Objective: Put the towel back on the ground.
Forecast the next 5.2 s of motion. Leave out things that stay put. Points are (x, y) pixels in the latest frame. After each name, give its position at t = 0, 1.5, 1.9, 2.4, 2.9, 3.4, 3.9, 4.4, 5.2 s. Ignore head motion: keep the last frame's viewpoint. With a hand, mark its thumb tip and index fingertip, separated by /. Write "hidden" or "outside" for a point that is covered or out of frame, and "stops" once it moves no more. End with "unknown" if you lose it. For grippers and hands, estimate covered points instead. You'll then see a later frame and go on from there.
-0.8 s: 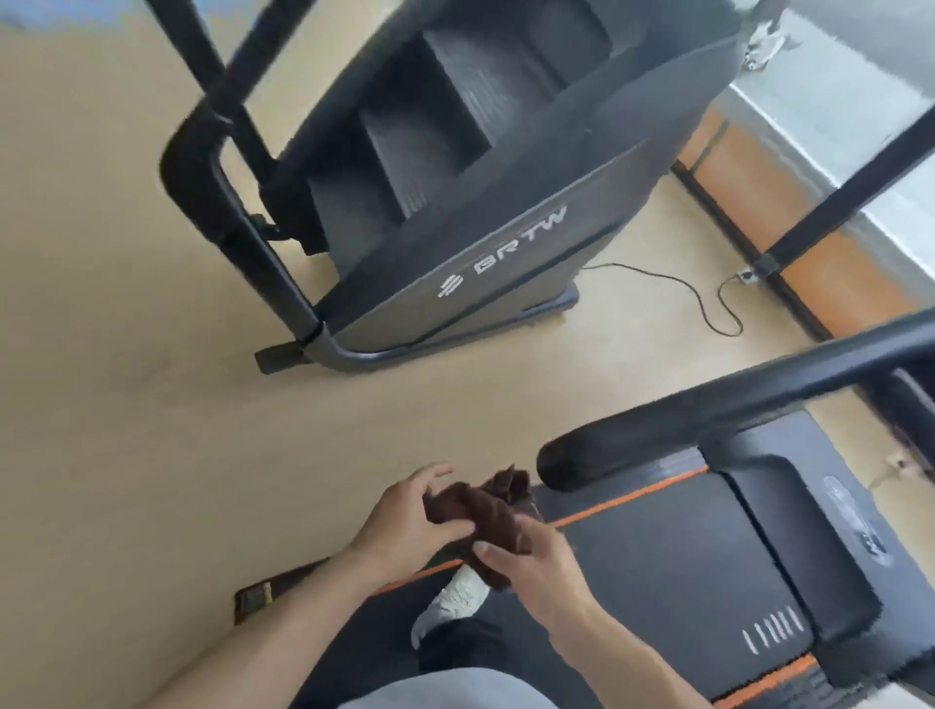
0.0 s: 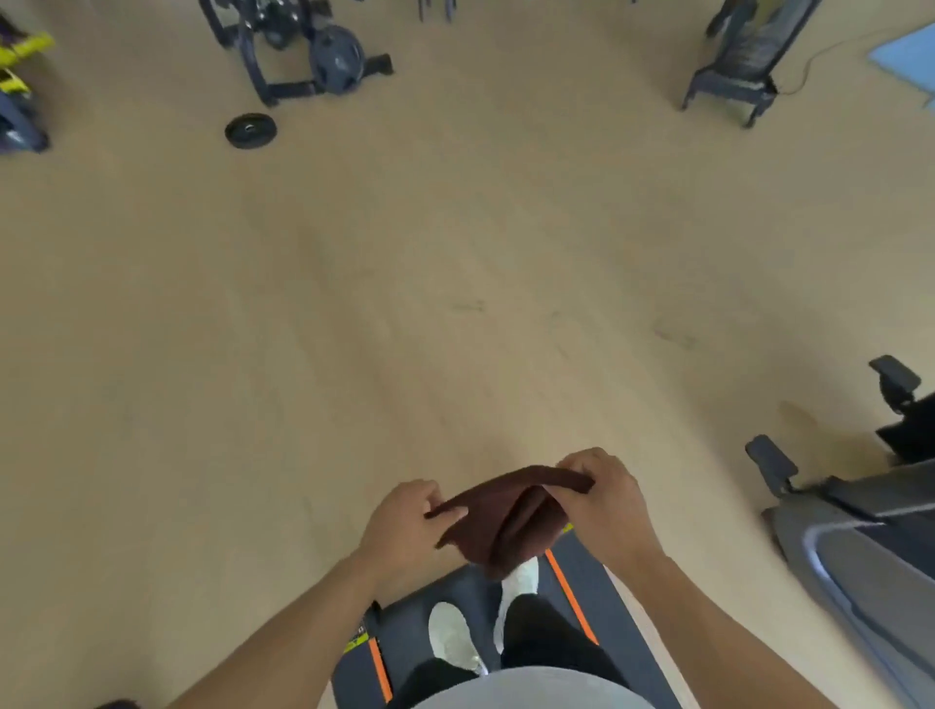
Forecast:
dark brown towel: (504, 516) outside outside outside outside outside outside outside hidden
left hand: (463, 507)/(437, 518) outside outside outside outside outside outside outside unknown
right hand: (551, 490)/(563, 497) outside outside outside outside outside outside outside unknown

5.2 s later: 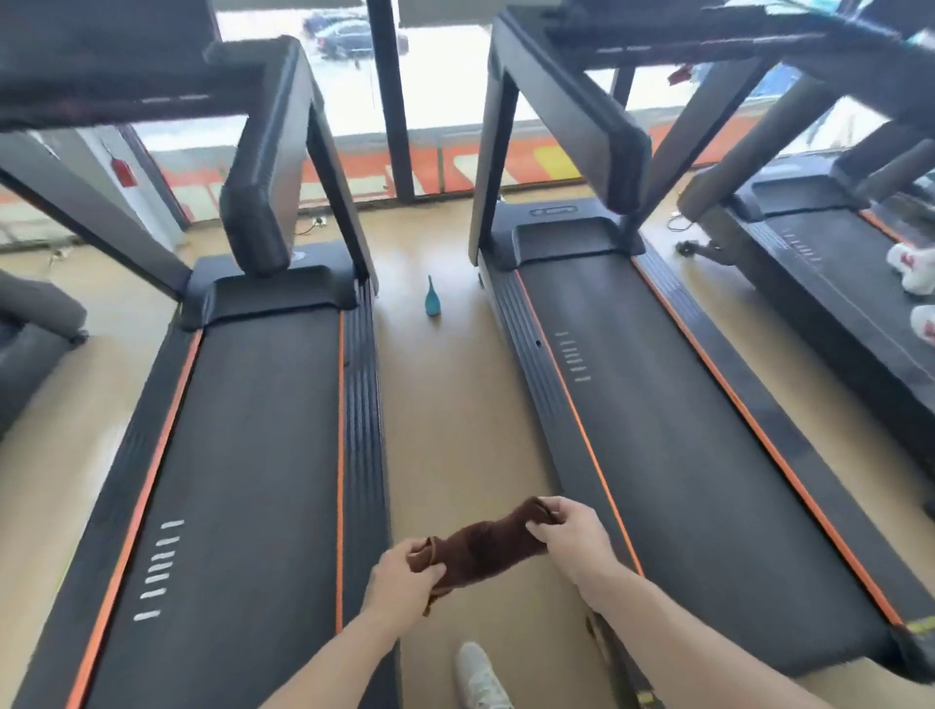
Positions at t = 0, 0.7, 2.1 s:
dark brown towel: (484, 550) (429, 289) (427, 264)
left hand: (441, 575)/(438, 557) (419, 295)/(410, 294) (409, 271)/(408, 268)
right hand: (532, 531)/(524, 511) (441, 267)/(436, 271) (447, 259)/(447, 259)

